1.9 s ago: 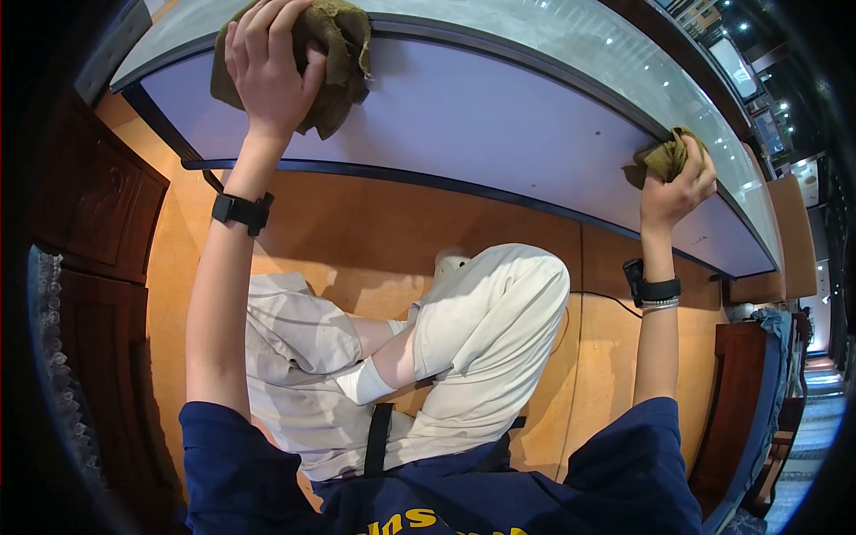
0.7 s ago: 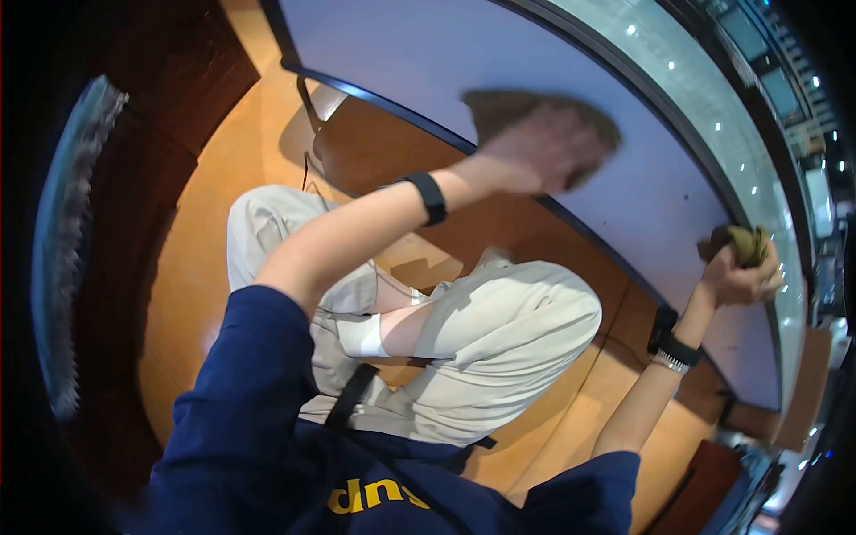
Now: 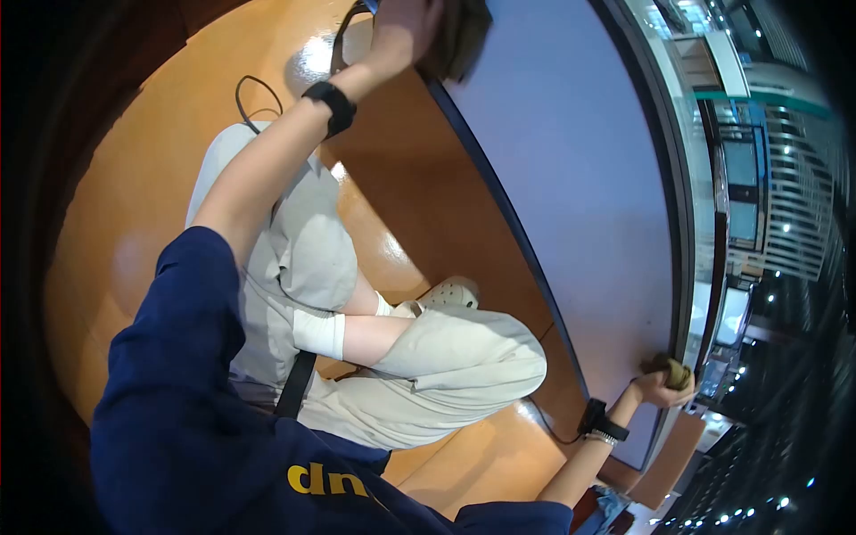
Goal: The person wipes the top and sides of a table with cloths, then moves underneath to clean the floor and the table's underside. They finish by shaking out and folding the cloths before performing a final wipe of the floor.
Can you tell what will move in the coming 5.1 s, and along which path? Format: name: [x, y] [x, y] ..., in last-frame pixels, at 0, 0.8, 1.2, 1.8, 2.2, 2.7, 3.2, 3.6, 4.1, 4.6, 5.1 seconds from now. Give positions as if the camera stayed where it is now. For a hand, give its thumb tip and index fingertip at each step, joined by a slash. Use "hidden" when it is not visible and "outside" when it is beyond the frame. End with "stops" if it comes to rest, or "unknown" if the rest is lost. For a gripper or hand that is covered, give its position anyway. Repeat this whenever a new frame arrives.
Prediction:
olive green cloth: [452, 33] [452, 111] [478, 158] [424, 51] [451, 103] [446, 99] [448, 101] [445, 96] [395, 28] [441, 17] outside
olive green cloth: [666, 370] [668, 377] [665, 377] [665, 371] [642, 289] [490, 186] [566, 356] [563, 275] [586, 225] [636, 332] [634, 331]
left hand: [436, 6]/outside [453, 118]/[456, 128] [473, 155]/[477, 167] [426, 62]/[404, 59] [447, 110]/[442, 103] [447, 109]/[433, 99] [449, 110]/[439, 103] [447, 108]/[435, 98] [399, 36]/[394, 23] [473, 39]/[464, 7] outside
right hand: [675, 366]/[690, 369] [677, 376]/[690, 373] [678, 375]/[691, 373] [674, 372]/[690, 372] [637, 271]/[664, 274] [485, 211]/[466, 191] [554, 367]/[552, 348] [557, 284]/[546, 266] [588, 238]/[575, 210] [630, 344]/[626, 320] [628, 344]/[629, 322]

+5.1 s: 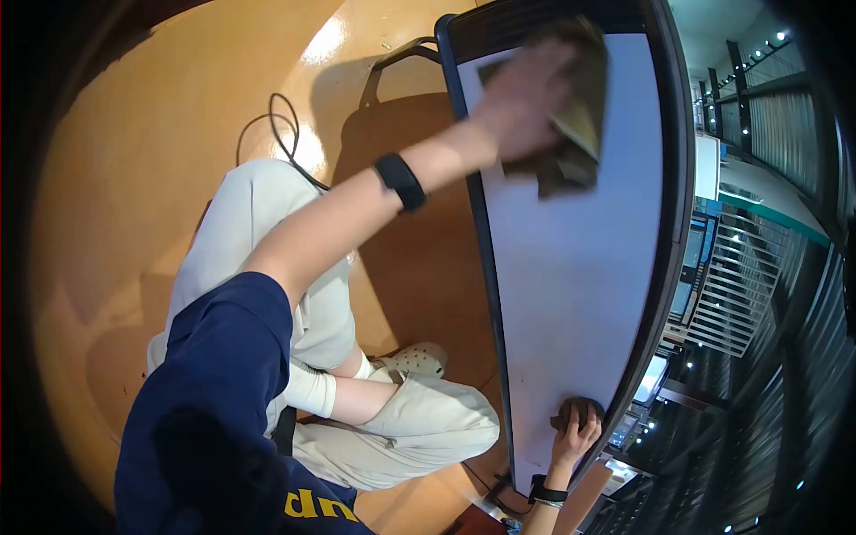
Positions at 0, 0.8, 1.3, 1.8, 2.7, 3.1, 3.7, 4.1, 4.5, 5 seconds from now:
olive green cloth: [559, 107] [533, 261] [533, 74] [657, 302] [654, 29] [669, 244] [671, 213] outside [652, 54] [646, 330]
olive green cloth: [578, 415] [600, 453] [609, 437] [638, 391] [592, 451] [618, 407] [620, 420] [574, 471] [601, 435] [634, 383]
left hand: [561, 126]/[582, 83] [517, 271]/[549, 259] [549, 98]/[547, 63] [670, 310]/[671, 287] [674, 30]/outside [671, 275]/[680, 238] [688, 225]/[691, 192] outside [673, 70]/[666, 32] [652, 360]/[666, 328]
right hand: [571, 424]/[575, 408] [595, 455]/[607, 452] [610, 425]/[633, 420] [635, 366]/[663, 353] [596, 453]/[598, 451] [624, 406]/[631, 393] [618, 422]/[635, 401] [584, 466]/[590, 457] [606, 433]/[606, 424] [635, 381]/[651, 358]

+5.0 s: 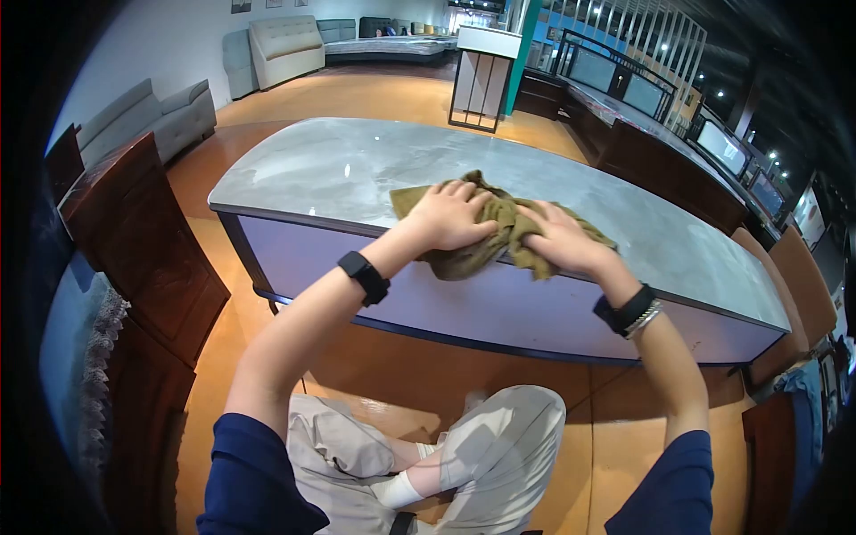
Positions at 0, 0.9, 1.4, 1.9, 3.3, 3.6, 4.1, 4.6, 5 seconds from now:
olive green cloth: [452, 227] [305, 163] [292, 159] [297, 160] [298, 159] [297, 159] [298, 160] [367, 200] [468, 230]
olive green cloth: [542, 237] [711, 291] [707, 279] [706, 278] hidden hidden hidden [707, 277] [702, 292]
left hand: [489, 223]/[479, 190] [297, 156]/[288, 149] [280, 150]/[276, 149] [285, 150]/[279, 149] [284, 150]/[277, 149] [283, 150]/[276, 148] [284, 151]/[278, 149] [369, 198]/[374, 182] [488, 219]/[483, 190]
right hand: [529, 240]/[522, 208] [706, 278]/[714, 275] stops

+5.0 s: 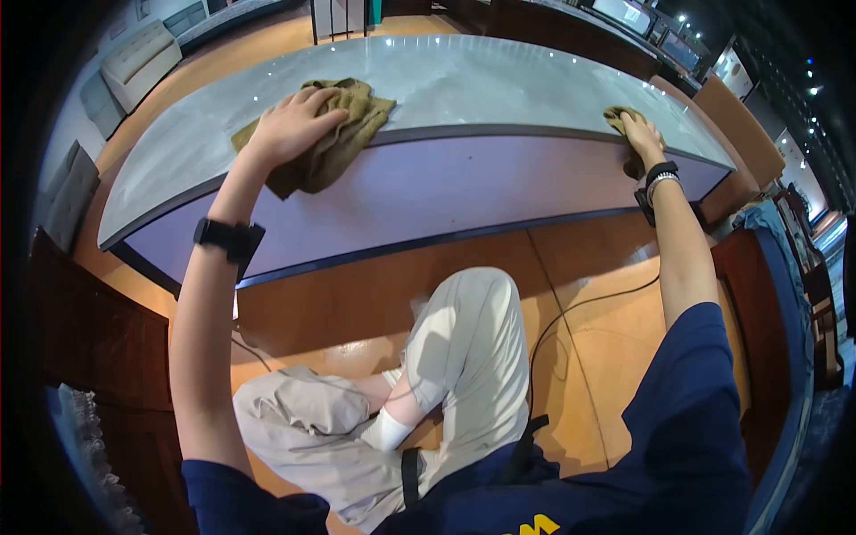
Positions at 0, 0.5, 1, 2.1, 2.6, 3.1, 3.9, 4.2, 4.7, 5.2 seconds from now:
olive green cloth: [325, 134] [288, 128] [242, 135] [225, 146] [536, 133] [568, 143] [562, 140] [551, 144] [557, 132] [557, 135]
olive green cloth: [625, 131] [557, 144] [743, 350] [732, 324] [636, 222] [655, 193] [661, 233] [694, 223] [680, 164] [602, 174]
left hand: [339, 113]/[330, 88] [290, 116]/[287, 99] [235, 119]/[243, 109] [230, 121]/[231, 126] [561, 135]/[547, 107] [553, 157]/[578, 120] [542, 133]/[569, 111] [536, 135]/[555, 104] [569, 137]/[550, 92] [570, 139]/[549, 96]
right hand: [623, 114]/[631, 112] [561, 133]/[558, 108] [750, 331]/[750, 317] [754, 305]/[753, 311] [675, 208]/[667, 204] [668, 182]/[663, 182] [683, 232]/[676, 221] [713, 226]/[709, 216] [686, 162]/[690, 160] [575, 181]/[597, 161]

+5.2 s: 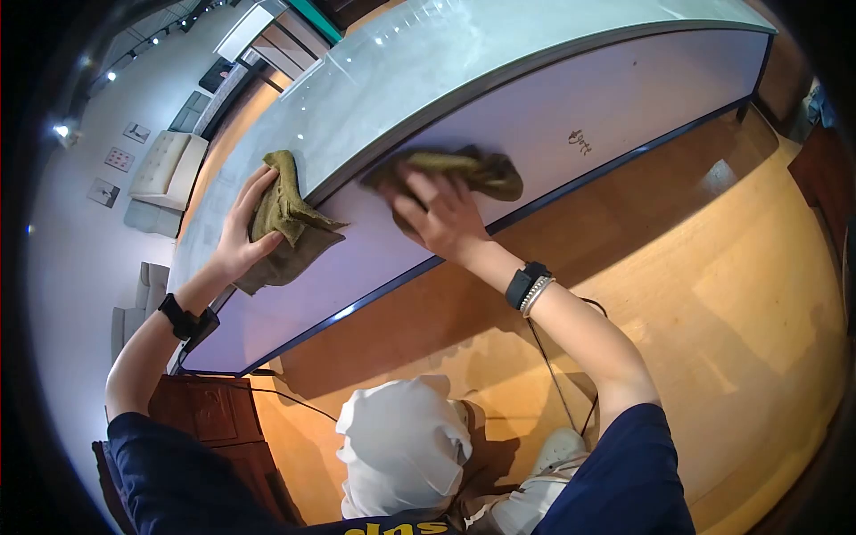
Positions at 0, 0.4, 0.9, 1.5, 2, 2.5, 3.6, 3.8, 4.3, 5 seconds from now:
olive green cloth: [288, 225] [288, 223] [284, 223] [286, 223] [291, 221] [295, 230] [372, 302] [375, 302] [374, 303] [375, 309]
olive green cloth: [448, 178] [541, 141] [520, 135] [474, 157] [482, 237] [503, 231] [558, 286] [558, 287] [566, 281] [567, 276]
left hand: [280, 237]/[274, 171] [278, 235]/[271, 174] [278, 234]/[271, 178] [276, 229]/[269, 183] [286, 225]/[268, 198] [305, 238]/[291, 222] [385, 310]/[391, 294] [388, 308]/[390, 294] [387, 311]/[388, 296] [381, 317]/[384, 303]
right hand: [411, 215]/[395, 185] [499, 160]/[501, 129] [474, 135]/[509, 95] [429, 173]/[445, 137] [467, 261]/[444, 256] [503, 252]/[484, 245] [559, 293]/[563, 287] [555, 295]/[562, 290] [565, 288]/[571, 281] [563, 281]/[569, 277]

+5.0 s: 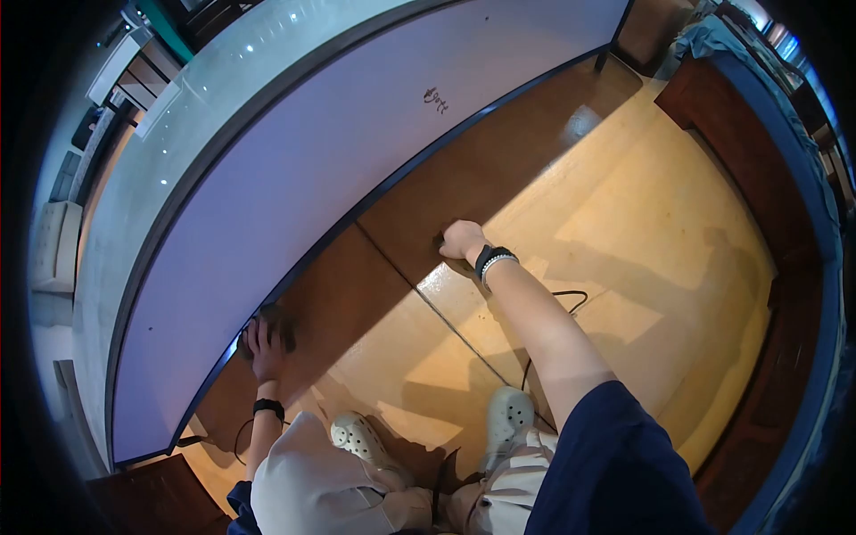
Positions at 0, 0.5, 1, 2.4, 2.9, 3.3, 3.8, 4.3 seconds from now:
olive green cloth: [267, 332] [357, 320] [356, 320] [357, 320] [377, 328] [200, 215] [180, 184] [190, 166]
olive green cloth: [447, 242] [447, 243] [449, 243] [448, 241] [451, 244] [459, 233] [462, 201] [484, 12]
left hand: [276, 338]/[274, 322] [382, 358]/[373, 330] [384, 361]/[375, 331] [374, 339]/[355, 310] [382, 348]/[382, 326] [200, 258]/[187, 218] [196, 149]/[191, 111] [194, 135]/[197, 106]
right hand: [444, 248]/[450, 243] [444, 248]/[446, 233] [445, 245]/[447, 233] [446, 252]/[449, 235] [450, 252]/[456, 243] [449, 217]/[457, 210] [467, 172]/[461, 179] outside

